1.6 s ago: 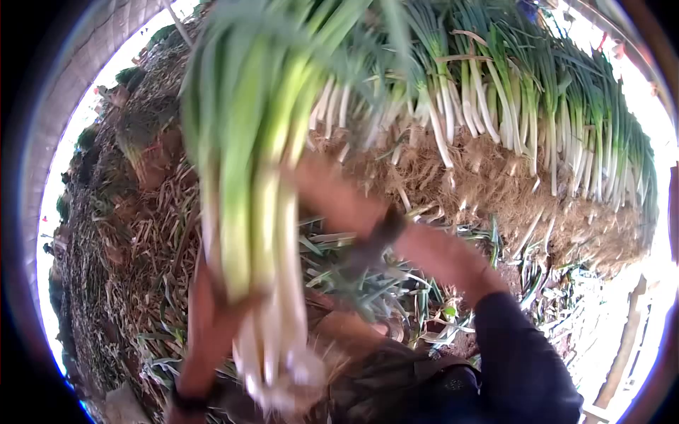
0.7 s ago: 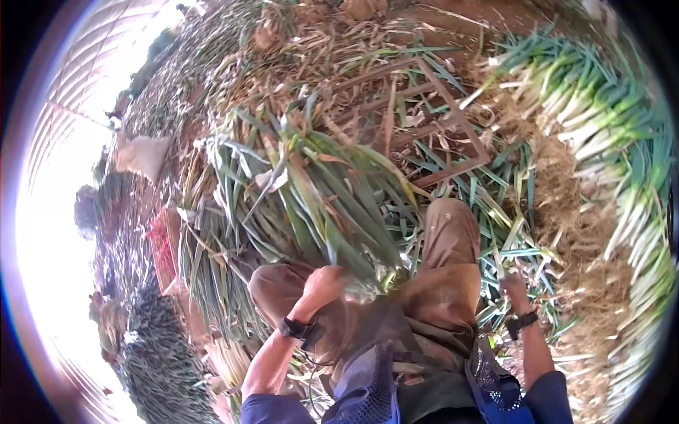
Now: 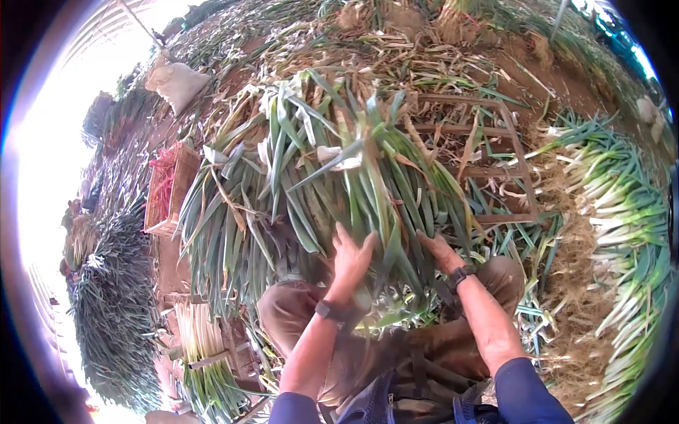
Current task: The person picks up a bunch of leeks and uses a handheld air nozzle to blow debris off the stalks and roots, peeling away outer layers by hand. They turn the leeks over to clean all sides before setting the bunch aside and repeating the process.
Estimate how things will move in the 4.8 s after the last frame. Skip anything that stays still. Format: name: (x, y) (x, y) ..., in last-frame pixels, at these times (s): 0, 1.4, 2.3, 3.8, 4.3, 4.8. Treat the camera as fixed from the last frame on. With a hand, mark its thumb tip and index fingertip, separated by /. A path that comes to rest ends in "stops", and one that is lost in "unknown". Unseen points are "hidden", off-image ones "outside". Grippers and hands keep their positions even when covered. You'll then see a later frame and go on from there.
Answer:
air nozzle with hose: hidden hidden (436, 294) (336, 171) (400, 188) (395, 212)
left hand: (373, 233)/(333, 224) (367, 277)/(332, 257) (396, 393)/(392, 360) (333, 182)/(323, 190) (406, 220)/(384, 200) (398, 242)/(386, 227)
right hand: (411, 233)/(409, 232) (449, 275)/(475, 244) (422, 309)/(412, 306) (412, 308)/(407, 293) (453, 221)/(452, 208) (421, 211)/(437, 181)

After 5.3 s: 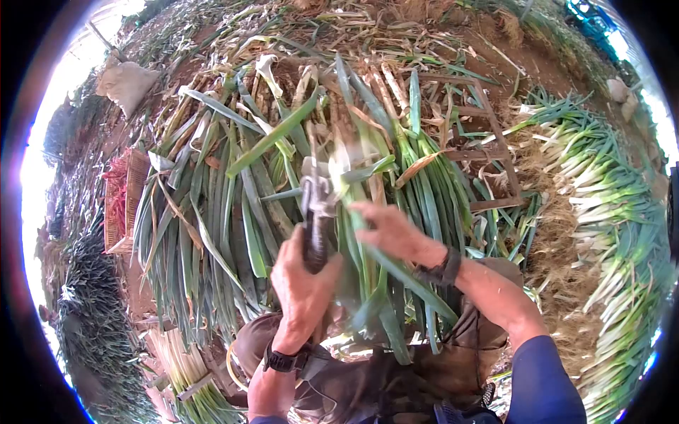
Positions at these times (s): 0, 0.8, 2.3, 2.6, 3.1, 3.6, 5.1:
air nozzle with hose: (316, 212) (357, 207) (429, 248) (408, 227) (413, 204) (420, 201) (414, 245)
leek: hidden (415, 162) (459, 221) (452, 282) (471, 274) (571, 108) (503, 186)
leek: hidden hidden hidden hidden hidden (444, 146) (433, 217)
left hand: (335, 255)/(304, 225) (366, 253)/(335, 220) (437, 284)/(420, 266) (420, 263)/(404, 253) (431, 244)/(407, 229) (430, 242)/(401, 202) (421, 283)/(405, 268)
right hand: (361, 226)/(354, 201) (399, 163)/(416, 155) (468, 259)/(470, 245) (457, 323)/(462, 301) (479, 319)/(478, 300) (577, 151)/(570, 136) (430, 233)/(441, 216)

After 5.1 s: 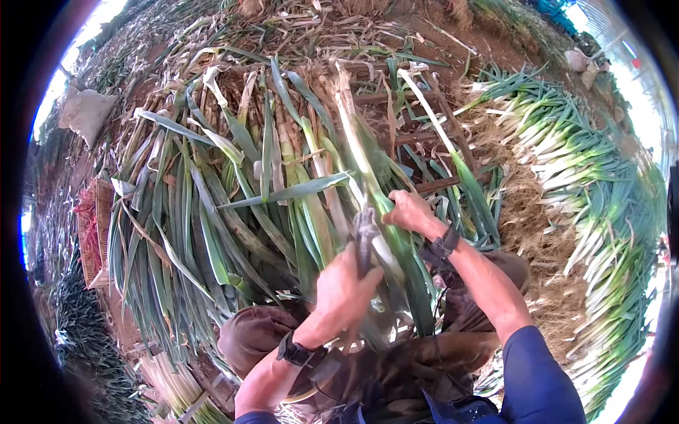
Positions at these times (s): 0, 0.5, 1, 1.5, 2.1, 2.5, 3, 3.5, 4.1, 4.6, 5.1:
air nozzle with hose: (365, 231) (372, 233) (365, 237) (358, 199) (355, 163) (298, 176) (274, 180) (320, 203) (364, 241) (363, 180) (378, 253)
leek: (382, 201) (387, 205) (384, 195) (387, 219) (410, 207) (463, 99) (430, 146) stops
leek: hidden hidden hidden hidden hidden (371, 134) (357, 126) (372, 130) (379, 193) (388, 202) (387, 200)
left hand: (377, 267)/(360, 255) (383, 271)/(368, 253) (381, 276)/(367, 261) (372, 227)/(354, 225) (371, 197)/(354, 194) (321, 208)/(281, 186) (298, 213)/(261, 189) (339, 244)/(314, 215) (376, 277)/(360, 262) (379, 204)/(362, 206) (387, 289)/(367, 269)
right hand: (385, 218)/(394, 200) (385, 224)/(393, 210) (383, 207)/(389, 193) (389, 232)/(390, 221) (414, 219)/(408, 204) (460, 112)/(463, 97) (347, 134)/(366, 121) (371, 150)/(378, 113) (386, 211)/(394, 188) (401, 234)/(400, 218) (404, 212)/(401, 207)

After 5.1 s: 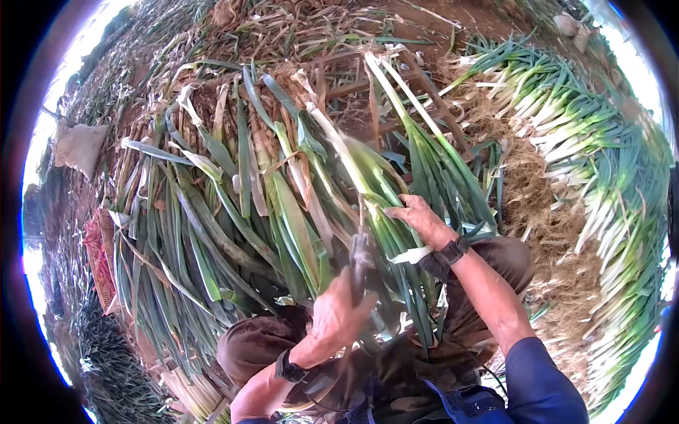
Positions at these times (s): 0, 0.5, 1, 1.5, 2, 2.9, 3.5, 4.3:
air nozzle with hose: (360, 257) (348, 256) (330, 247) (337, 240) (346, 204) (318, 202) (321, 220) (346, 220)
leek: (369, 196) (382, 188) (412, 173) stops
leek: hidden (327, 210) (327, 210) (362, 197) (383, 211) (453, 86) (430, 147) (430, 147)
leek: hidden hidden hidden hidden hidden (343, 145) (352, 148) (381, 227)
left hand: (371, 294)/(351, 274) (359, 291)/(341, 281) (346, 284)/(325, 268) (356, 275)/(336, 261) (363, 239)/(348, 233) (342, 233)/(308, 214) (340, 257)/(304, 229) (362, 251)/(345, 249)
right hand: (385, 208)/(385, 202) (378, 191)/(386, 197) (358, 97)/(361, 81) (369, 220)/(373, 203) (378, 218)/(393, 209) (438, 83)/(443, 82) (366, 164)/(366, 140) (383, 247)/(378, 229)

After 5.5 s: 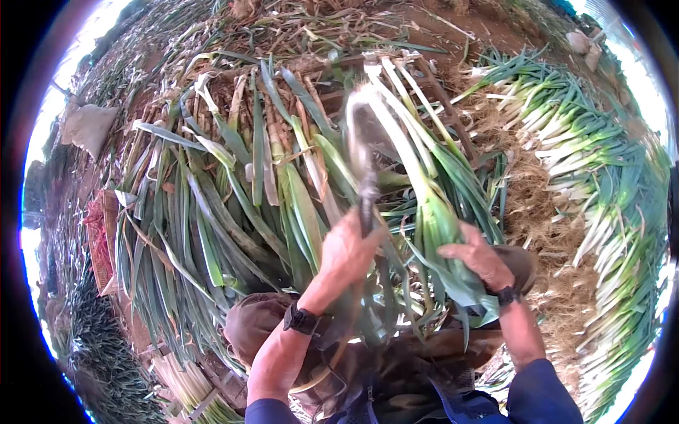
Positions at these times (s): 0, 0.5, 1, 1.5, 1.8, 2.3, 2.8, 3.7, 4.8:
air nozzle with hose: (367, 199) (269, 202) (274, 229) (314, 258) (290, 237) (311, 254) (304, 235) (334, 263) (282, 187)
leek: (430, 196) (410, 162) stops
leek: hidden (292, 208) (308, 203) (341, 229) (334, 221) (343, 213) (372, 249) (377, 212) (492, 77)
left hand: (383, 229)/(366, 220) (296, 232)/(261, 213) (294, 260)/(267, 238) (330, 291)/(312, 277) (309, 264)/(294, 252) (328, 287)/(312, 276) (323, 266)/(312, 253) (349, 308)/(340, 275) (309, 218)/(276, 199)
right hand: (439, 249)/(433, 219) (377, 186)/(386, 161) (324, 216)/(329, 164) (372, 260)/(368, 204) (360, 251)/(340, 219) (347, 223)/(351, 202) (382, 266)/(377, 254) (366, 223)/(375, 178) (477, 82)/(483, 44)

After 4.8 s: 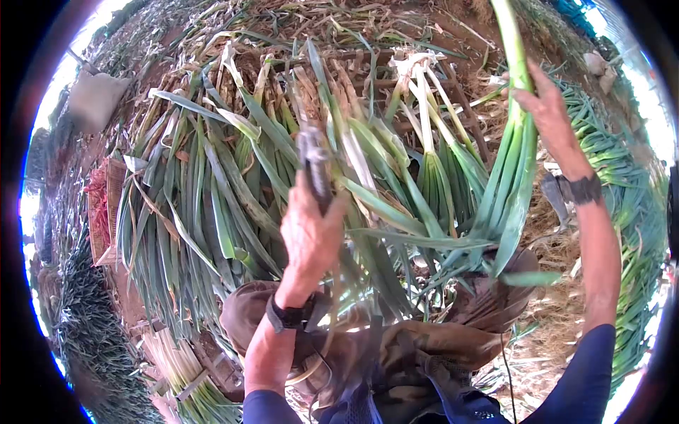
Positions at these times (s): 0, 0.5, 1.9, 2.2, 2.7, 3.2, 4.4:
air nozzle with hose: (314, 161) (279, 176) (342, 207) (346, 186) (353, 187) (319, 178) (267, 187)
leek: (521, 85) (431, 145) (431, 145) (431, 145) (431, 145) hidden hidden
leek: hidden (343, 190) (384, 211) (396, 224) (408, 216) (467, 105) (410, 171)
left hand: (340, 194)/(305, 173) (305, 203)/(286, 186) (361, 241)/(350, 226) (362, 211)/(352, 213) (371, 208)/(360, 207) (345, 211)/(310, 188) (296, 216)/(260, 188)
right hand: (509, 88)/(516, 55) (358, 215)/(357, 203) (391, 229)/(389, 190) (412, 250)/(398, 213) (424, 228)/(407, 214) (476, 131)/(464, 96) (374, 141)/(366, 135)

